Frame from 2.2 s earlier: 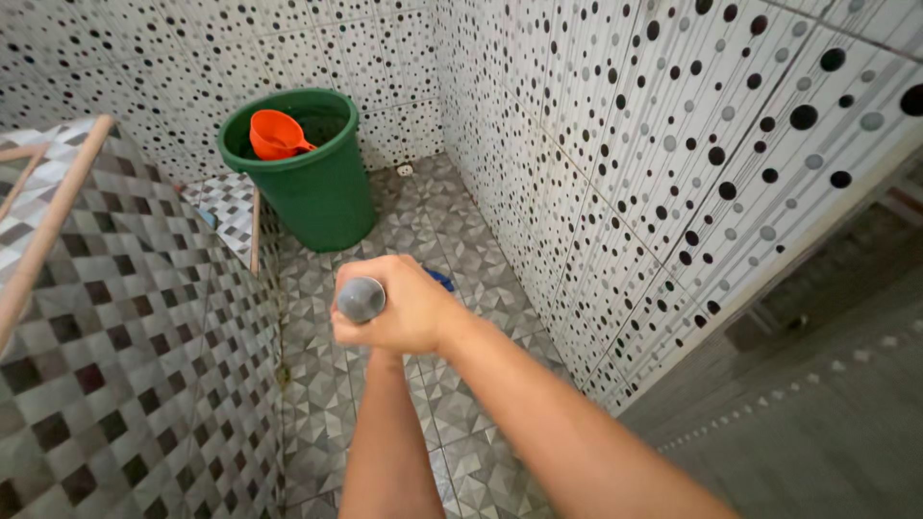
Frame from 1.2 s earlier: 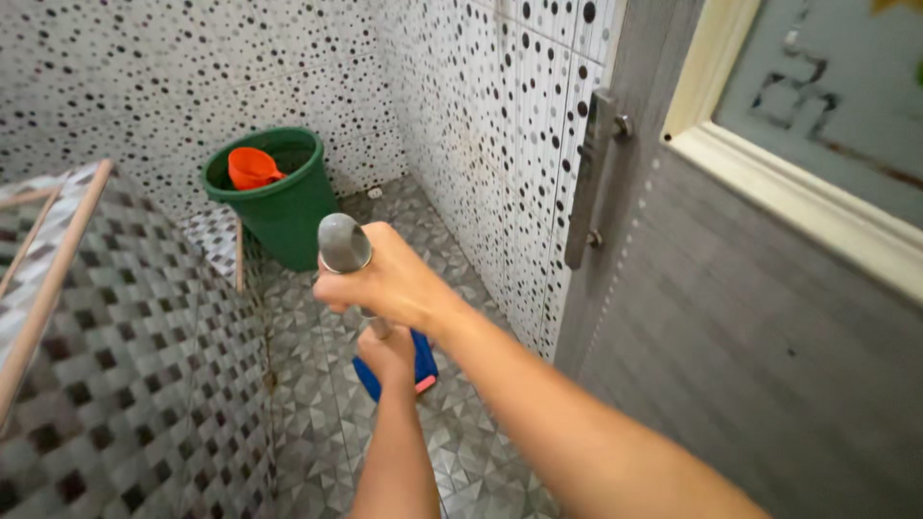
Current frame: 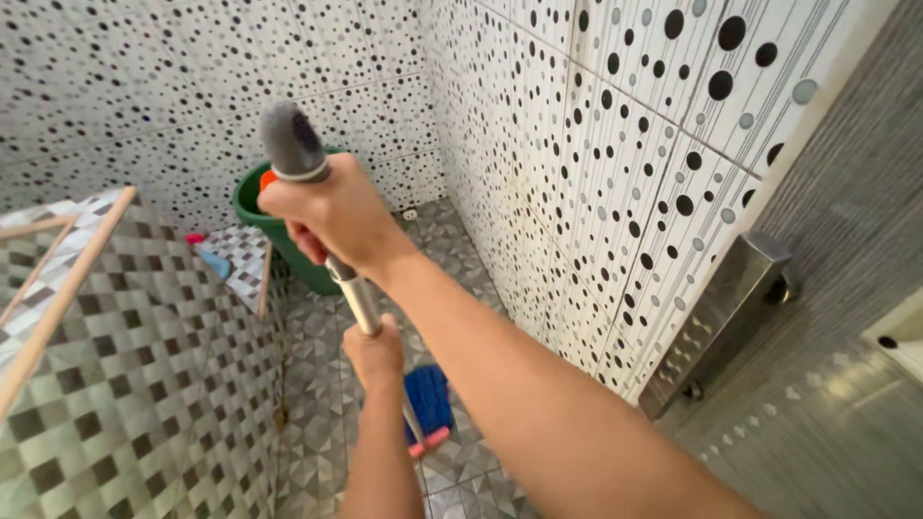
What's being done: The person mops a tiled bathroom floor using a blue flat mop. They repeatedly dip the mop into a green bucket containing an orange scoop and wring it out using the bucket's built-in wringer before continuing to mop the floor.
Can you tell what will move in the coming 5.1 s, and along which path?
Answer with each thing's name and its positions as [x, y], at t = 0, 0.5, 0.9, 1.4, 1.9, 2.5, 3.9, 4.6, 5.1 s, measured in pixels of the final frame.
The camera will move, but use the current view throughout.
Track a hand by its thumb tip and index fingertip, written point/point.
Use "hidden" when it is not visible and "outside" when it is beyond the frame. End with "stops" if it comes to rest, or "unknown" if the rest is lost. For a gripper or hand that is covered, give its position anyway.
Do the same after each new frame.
blue mop with long handle: [365, 311] [358, 326] [344, 303] [325, 313] [293, 333] [293, 334] [317, 337] [309, 321] [307, 340]
left hand: [386, 319]/[386, 334] [380, 320]/[378, 332] [368, 298]/[366, 303] [362, 317]/[359, 336] [322, 334]/[325, 343] [325, 322]/[318, 322] [357, 326]/[346, 329] [350, 328]/[348, 343] [342, 343]/[341, 355]
right hand: [270, 201]/[298, 230] [286, 256]/[311, 272] [276, 240]/[300, 257] [221, 191]/[236, 210] [118, 221]/[157, 256] [178, 286]/[211, 296] [218, 291]/[250, 292] [167, 201]/[200, 228] [167, 227]/[193, 252]

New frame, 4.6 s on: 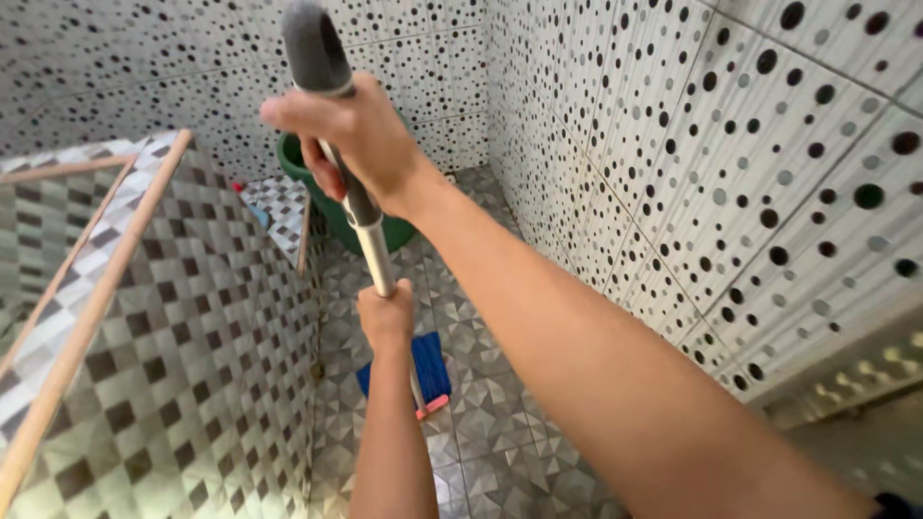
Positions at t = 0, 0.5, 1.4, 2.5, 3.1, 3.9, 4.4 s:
blue mop with long handle: [378, 267] [377, 286] [382, 274] [387, 267] [393, 236] [390, 271] [410, 259]
left hand: [403, 280]/[399, 295] [396, 294]/[394, 306] [405, 277]/[401, 286] [407, 267]/[405, 274] [419, 254]/[410, 264] [407, 278]/[401, 271] [433, 276]/[425, 284]
right hand: [273, 114]/[299, 150] [278, 142]/[300, 173] [317, 199]/[348, 216] [333, 191]/[355, 201] [322, 97]/[349, 123] [349, 191]/[372, 207] [351, 158]/[387, 180]

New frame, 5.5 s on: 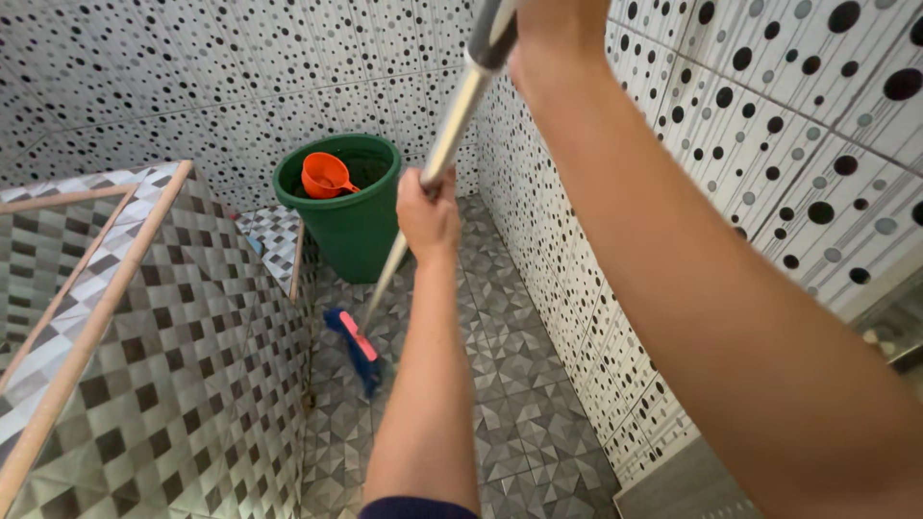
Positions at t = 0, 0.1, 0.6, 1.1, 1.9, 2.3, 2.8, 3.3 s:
blue mop with long handle: [436, 170] [442, 192] [446, 300] [406, 288] [400, 285] [421, 307] [475, 287] [489, 270]
left hand: [452, 166]/[432, 185] [453, 190]/[438, 208] [454, 301]/[444, 315] [425, 283]/[422, 292] [424, 305]/[418, 317] [436, 318]/[434, 331] [487, 291]/[484, 297] [511, 287]/[496, 290]
right hand: outside outside/[511, 11] [415, 162]/[438, 174] [351, 161]/[365, 177] [330, 135]/[354, 172] [354, 115]/[378, 167] [446, 172]/[459, 209] [466, 167]/[485, 192]

